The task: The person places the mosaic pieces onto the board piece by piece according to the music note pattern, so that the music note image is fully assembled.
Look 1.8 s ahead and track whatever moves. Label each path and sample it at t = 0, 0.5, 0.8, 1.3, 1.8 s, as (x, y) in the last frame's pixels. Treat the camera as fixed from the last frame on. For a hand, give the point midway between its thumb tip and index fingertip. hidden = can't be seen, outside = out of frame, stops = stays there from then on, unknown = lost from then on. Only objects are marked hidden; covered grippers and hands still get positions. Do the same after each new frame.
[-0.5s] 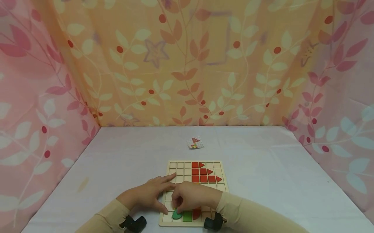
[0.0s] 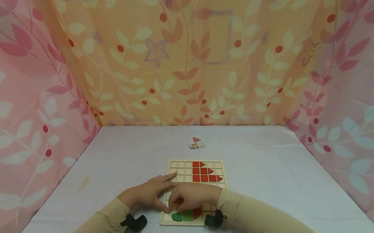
right hand: (173, 214) (174, 214) (175, 214) (175, 211) (181, 211)

